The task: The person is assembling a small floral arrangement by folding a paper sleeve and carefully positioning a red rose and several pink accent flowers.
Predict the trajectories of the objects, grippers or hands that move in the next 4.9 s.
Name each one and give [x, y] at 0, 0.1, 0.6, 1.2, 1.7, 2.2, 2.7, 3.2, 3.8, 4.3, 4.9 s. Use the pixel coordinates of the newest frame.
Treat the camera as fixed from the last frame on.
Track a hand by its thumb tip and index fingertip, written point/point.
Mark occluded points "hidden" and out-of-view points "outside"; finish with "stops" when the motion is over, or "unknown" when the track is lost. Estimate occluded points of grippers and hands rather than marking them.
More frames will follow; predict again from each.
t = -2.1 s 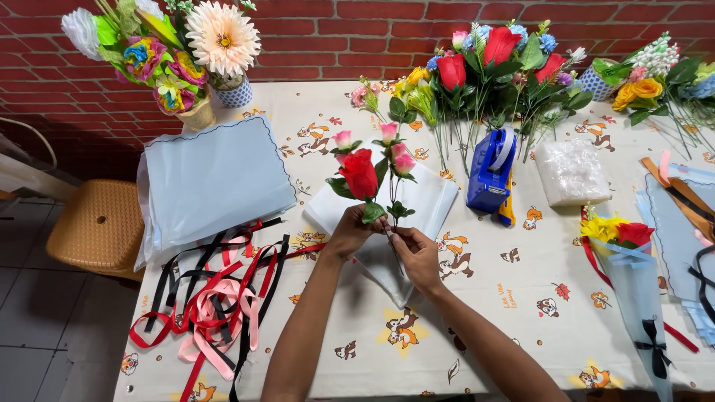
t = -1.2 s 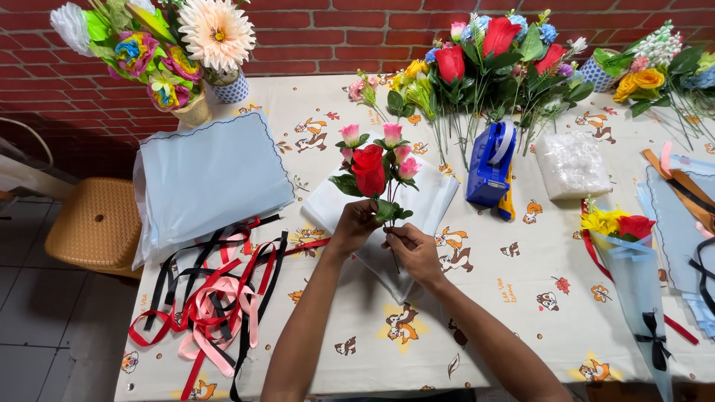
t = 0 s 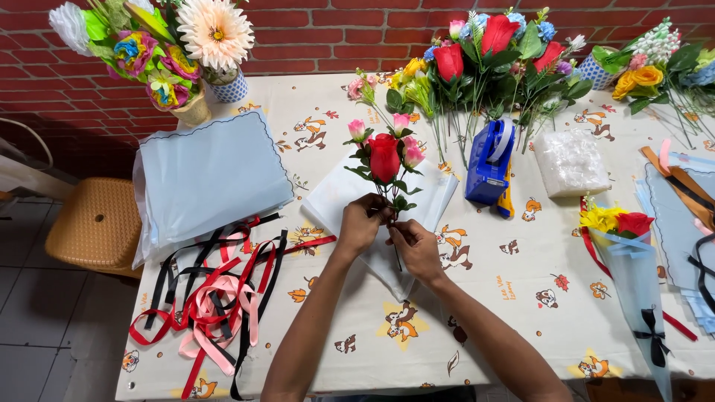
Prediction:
right hand: [391, 230]/[390, 227] [391, 230]/[389, 228] [394, 230]/[392, 225] [396, 229]/[395, 225] [405, 224]/[407, 218] [403, 224]/[404, 216] [398, 224]/[399, 220] stops

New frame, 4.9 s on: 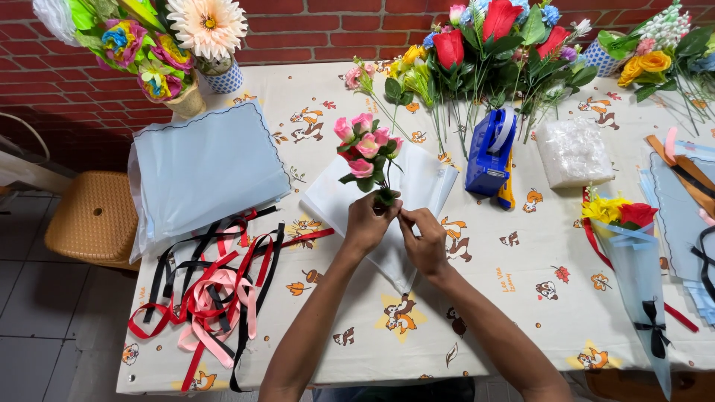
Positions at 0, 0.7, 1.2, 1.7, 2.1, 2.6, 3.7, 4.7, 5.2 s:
bunch of red rose and pink flowers: [370, 157] [371, 157] [365, 157] [364, 159] [370, 162] [371, 162] [361, 160] [352, 170] [353, 172]

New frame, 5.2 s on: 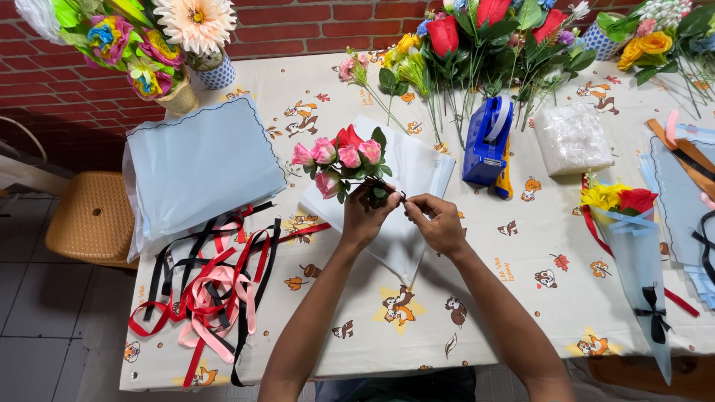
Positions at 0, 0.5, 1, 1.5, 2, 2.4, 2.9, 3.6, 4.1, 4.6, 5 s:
bunch of red rose and pink flowers: [347, 165] [334, 165] [325, 162] [326, 160] [325, 159] [321, 161] [332, 184] [353, 195] [355, 197] [362, 202] [364, 202]
left hand: [401, 192]/[395, 187] [392, 190]/[385, 184] [383, 187]/[377, 180] [383, 188]/[377, 181] [382, 187]/[376, 180] [383, 186]/[375, 180] [389, 190]/[383, 187] [405, 199]/[398, 198] [406, 203]/[401, 204] [408, 206]/[398, 208] [409, 206]/[398, 210]
right hand: [407, 205]/[403, 204] [422, 193]/[419, 189] [503, 160]/[504, 161] [490, 156]/[489, 157] [489, 171]/[488, 176] [502, 178]/[501, 179] [405, 208]/[404, 199] [418, 204]/[437, 188] [422, 204]/[436, 187] [418, 204]/[434, 190] [417, 205]/[433, 193]

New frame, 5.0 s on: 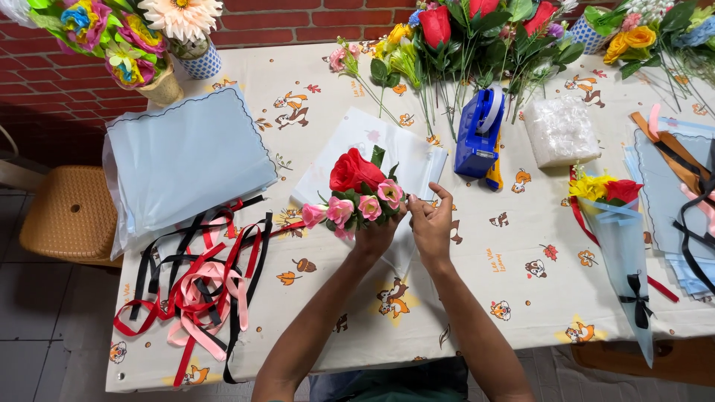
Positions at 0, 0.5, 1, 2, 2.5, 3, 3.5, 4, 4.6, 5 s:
bunch of red rose and pink flowers: [360, 194] [348, 182] [361, 182] [352, 170] [350, 164] [348, 161] [346, 159] [343, 157] [357, 147] [358, 147]
left hand: [405, 198]/[394, 202] [400, 192]/[391, 194] [412, 195]/[397, 196] [404, 192]/[396, 186] [404, 192]/[402, 187] [404, 190]/[398, 186] [404, 190]/[397, 185] [402, 189]/[395, 184] [400, 191]/[397, 185] [406, 200]/[404, 188]
right hand: [413, 197]/[429, 185] [418, 196]/[419, 194] [414, 198]/[412, 198] [413, 201]/[414, 201] [414, 203]/[416, 204] [414, 201]/[416, 201] [414, 203]/[422, 200] [413, 202]/[414, 203] stops

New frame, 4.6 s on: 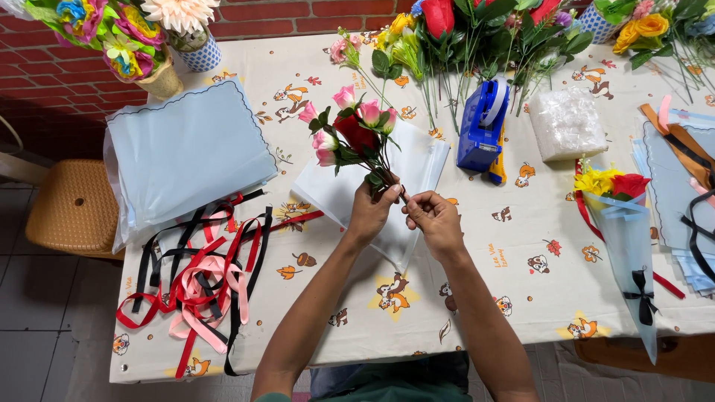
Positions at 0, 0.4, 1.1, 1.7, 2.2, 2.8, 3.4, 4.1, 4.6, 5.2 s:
bunch of red rose and pink flowers: [356, 141] [358, 140] [362, 136] [367, 137] [372, 135] [372, 133] [377, 131] [381, 126] stops
left hand: [400, 185]/[397, 179] [406, 194]/[404, 182] [404, 198]/[400, 184] [402, 195]/[395, 184] [399, 197]/[390, 187] [397, 196]/[385, 181] [393, 200]/[382, 180] [381, 186]/[389, 173] [396, 197]/[395, 196] [395, 195]/[395, 200]
right hand: [411, 201]/[409, 201] [414, 201]/[410, 200] [411, 202]/[408, 203] [408, 202]/[405, 204] [406, 203]/[403, 206] [397, 209]/[396, 207] [393, 214]/[388, 218] [400, 208]/[392, 208] [399, 207]/[394, 206] [393, 211]/[391, 208]

